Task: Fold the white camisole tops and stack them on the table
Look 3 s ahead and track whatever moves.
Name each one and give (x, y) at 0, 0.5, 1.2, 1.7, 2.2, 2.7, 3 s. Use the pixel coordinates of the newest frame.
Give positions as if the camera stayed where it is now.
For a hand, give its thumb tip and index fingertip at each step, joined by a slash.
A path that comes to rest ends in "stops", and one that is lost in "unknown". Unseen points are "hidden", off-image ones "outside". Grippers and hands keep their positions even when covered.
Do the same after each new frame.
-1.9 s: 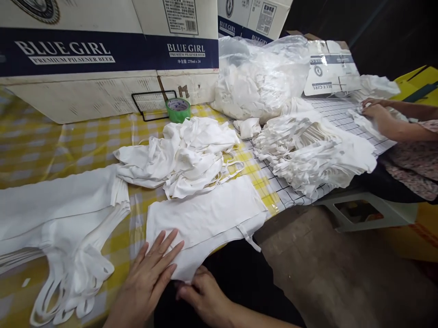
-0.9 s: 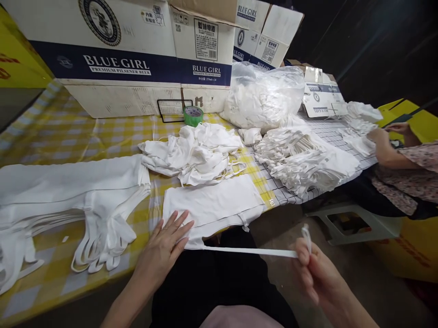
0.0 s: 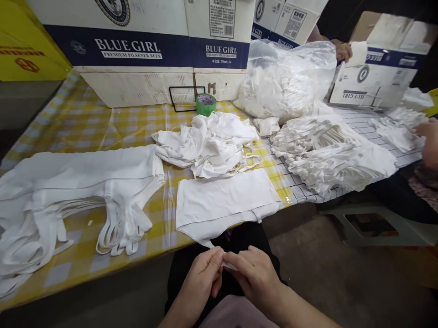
left hand: (225, 248)/(221, 272) (197, 230)/(197, 220) (211, 212)/(214, 212) (213, 212)/(212, 214) (213, 210)/(212, 214) (192, 207)/(196, 200) (205, 208)/(206, 201)
right hand: (233, 265)/(222, 259) (233, 233)/(230, 237) (221, 210)/(219, 215) (221, 210)/(219, 214) (217, 209)/(215, 213) (244, 274)/(234, 258) (270, 196)/(268, 191)

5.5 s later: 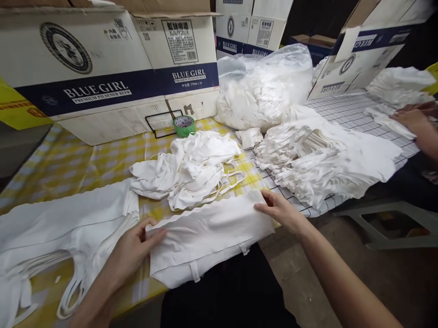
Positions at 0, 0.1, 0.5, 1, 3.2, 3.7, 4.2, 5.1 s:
white camisole top: (209, 233) (206, 234) (178, 198) (218, 256) (222, 259) (224, 260) (210, 302) (204, 236)
left hand: (165, 228)/(159, 227) (159, 228)/(156, 223) (55, 242)/(66, 215) (156, 324)/(182, 310) unknown
right hand: (258, 203)/(256, 203) (262, 203)/(256, 202) (292, 170)/(287, 164) (283, 243)/(275, 247) (285, 255)/(292, 259) (284, 262)/(287, 267) (291, 229)/(295, 225) (249, 198)/(251, 199)

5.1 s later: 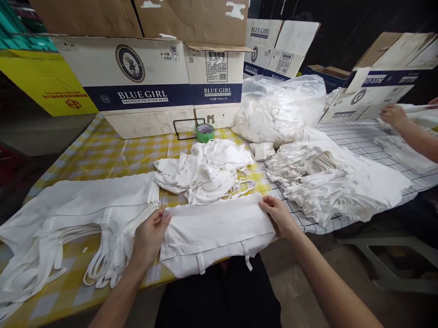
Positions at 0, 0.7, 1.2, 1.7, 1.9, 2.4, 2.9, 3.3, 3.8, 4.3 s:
white camisole top: (216, 231) (213, 228) (214, 230) (213, 208) (220, 232) (224, 229) (224, 227) (225, 231) (221, 238) (221, 240)
left hand: (172, 215)/(172, 212) (174, 219)/(166, 204) (169, 228)/(166, 214) (144, 208)/(146, 199) (179, 223)/(177, 211) (246, 218)/(243, 228) (240, 215)/(236, 226) (239, 217)/(238, 228) (188, 217)/(180, 220) (180, 218)/(174, 224)
right hand: (260, 203)/(261, 205) (249, 214)/(256, 192) (263, 204)/(260, 191) (283, 189)/(278, 187) (269, 210)/(265, 209) (266, 209)/(263, 208) (261, 210)/(259, 209) (262, 211)/(260, 210) (258, 218)/(252, 214) (263, 219)/(260, 209)

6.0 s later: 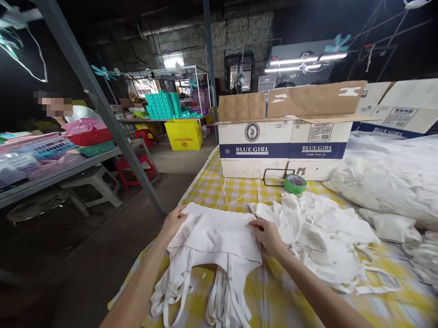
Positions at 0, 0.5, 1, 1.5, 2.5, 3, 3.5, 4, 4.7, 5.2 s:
white camisole top: (216, 237) (220, 230) stops
white camisole top: hidden hidden hidden hidden (319, 224) outside outside outside outside outside
right hand: (257, 228)/(248, 225) (254, 219)/(246, 218) (245, 262)/(238, 242) (297, 240)/(293, 225) (401, 295)/(386, 275) outside outside/(420, 301) outside outside outside

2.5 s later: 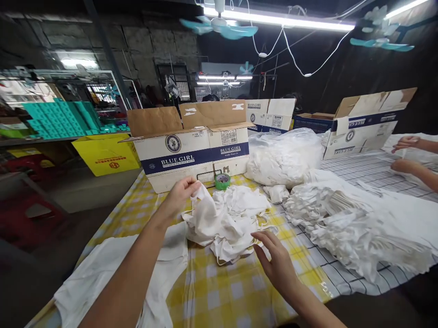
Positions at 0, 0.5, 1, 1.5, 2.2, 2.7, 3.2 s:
white camisole top: (207, 219) (237, 261) (258, 283) (264, 285) (256, 292) (238, 301) (230, 315)
left hand: (201, 184)/(199, 191) (184, 176)/(183, 183) (204, 253)/(202, 244) (249, 282)/(248, 289) (215, 287)/(214, 299) outside/(241, 321) (202, 301)/(211, 302)
right hand: (258, 246)/(251, 236) (254, 249)/(251, 261) (282, 258)/(281, 242) (293, 274)/(298, 283) (299, 287)/(292, 284) outside outside

